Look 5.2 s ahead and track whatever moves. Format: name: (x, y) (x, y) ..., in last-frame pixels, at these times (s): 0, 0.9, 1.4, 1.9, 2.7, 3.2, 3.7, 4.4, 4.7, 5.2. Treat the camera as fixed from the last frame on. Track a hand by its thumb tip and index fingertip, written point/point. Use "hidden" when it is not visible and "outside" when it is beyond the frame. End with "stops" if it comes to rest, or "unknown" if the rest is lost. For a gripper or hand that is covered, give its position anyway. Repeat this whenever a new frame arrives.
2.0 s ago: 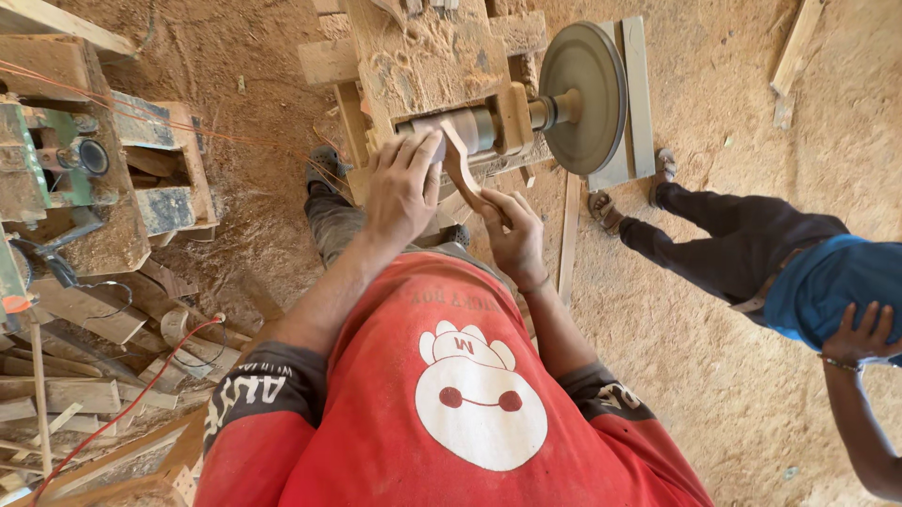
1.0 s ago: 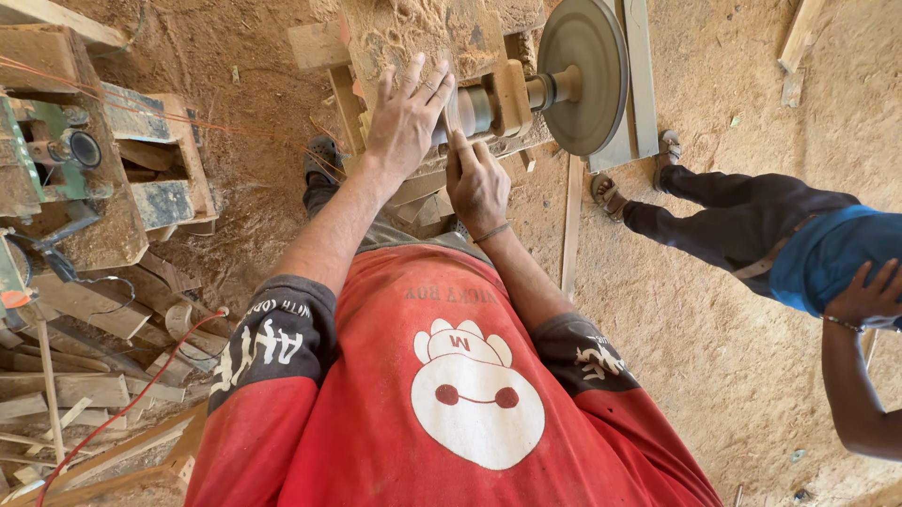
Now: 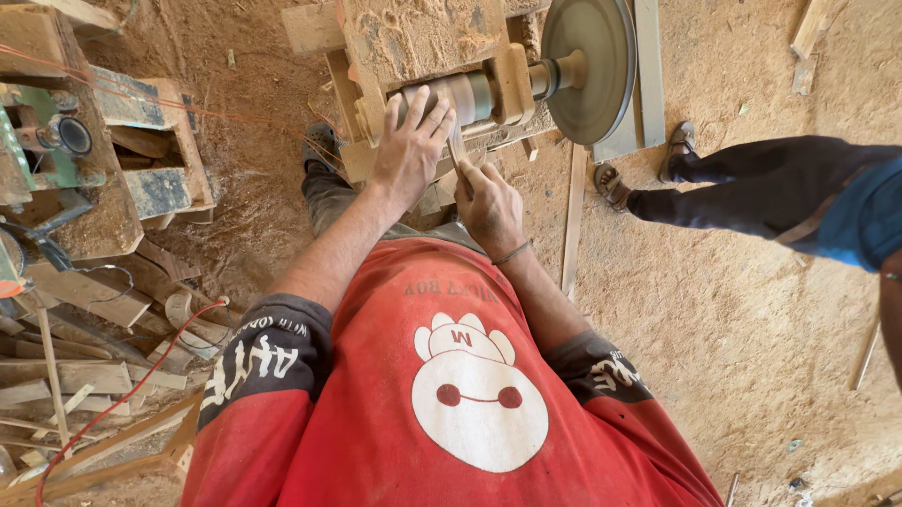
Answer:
curved wooden piece: (458, 149) (457, 161) (449, 139) (438, 166) (445, 61) (448, 77) (454, 95) (458, 122) (456, 133) (459, 147)
left hand: (429, 138)/(447, 111) (432, 169)/(450, 130) (452, 161)/(451, 166) (430, 158)/(410, 173) (411, 61)/(445, 17) (431, 61)/(447, 35) (437, 84)/(454, 60) (433, 106)/(453, 87) (433, 116)/(449, 102) (435, 134)/(449, 117)
right hand: (458, 180)/(460, 162) (455, 192)/(455, 165) (446, 203)/(456, 171) (460, 178)/(461, 157) (446, 102)/(451, 97) (449, 119)/(455, 114) (453, 132)/(460, 133) (458, 163)/(464, 153) (460, 173)/(463, 161) (459, 183)/(463, 173)

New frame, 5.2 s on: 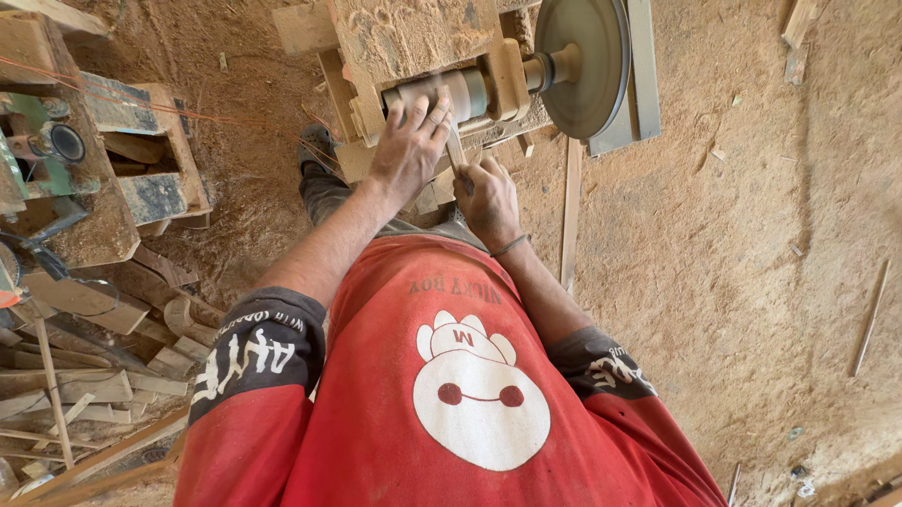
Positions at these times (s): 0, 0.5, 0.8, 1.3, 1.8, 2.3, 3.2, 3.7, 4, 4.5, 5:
curved wooden piece: (455, 145) (458, 149) (457, 150) (457, 152) (455, 122) (439, 61) (446, 95) (454, 119) (457, 129) (457, 144) (458, 151)
left hand: (431, 132)/(444, 115) (432, 140)/(448, 117) (434, 143)/(446, 121) (432, 144)/(447, 123) (425, 111)/(449, 86) (407, 50)/(443, 12) (430, 98)/(444, 57) (424, 105)/(450, 81) (432, 112)/(452, 91) (428, 135)/(450, 111) (425, 139)/(452, 117)
right hand: (456, 181)/(460, 170) (458, 184)/(459, 171) (457, 185)/(458, 171) (457, 186)/(457, 171) (456, 157)/(462, 151) (440, 102)/(446, 94) (447, 131)/(453, 126) (454, 154)/(459, 146) (457, 166)/(462, 158) (458, 180)/(460, 169) (458, 185)/(460, 172)

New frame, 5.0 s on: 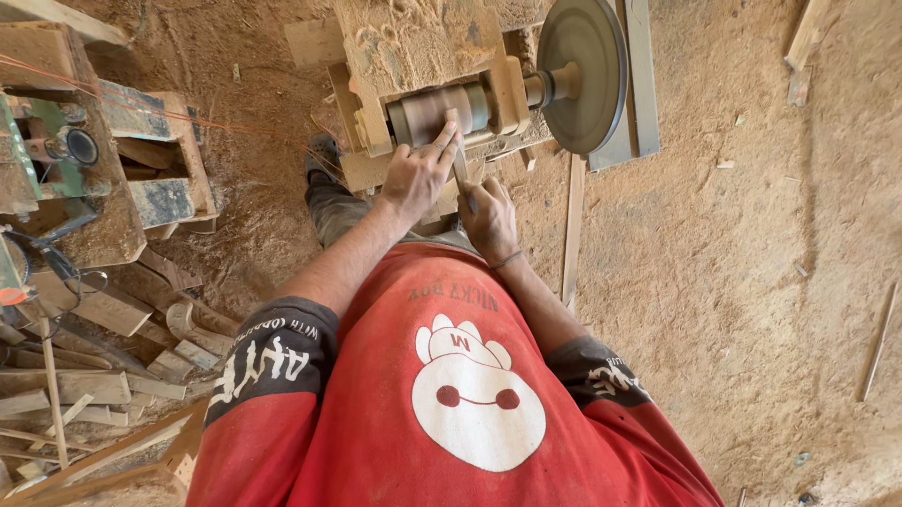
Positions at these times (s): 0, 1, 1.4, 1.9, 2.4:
curved wooden piece: (461, 163) (451, 168) (436, 96) (443, 81) (455, 124)
left hand: (429, 151)/(456, 130) (425, 170)/(445, 135) (424, 107)/(429, 70) (417, 75)/(441, 39) (430, 116)/(452, 88)
right hand: (459, 196)/(462, 184) (456, 198)/(458, 186) (437, 138)/(441, 130) (443, 117)/(448, 120) (455, 163)/(459, 153)

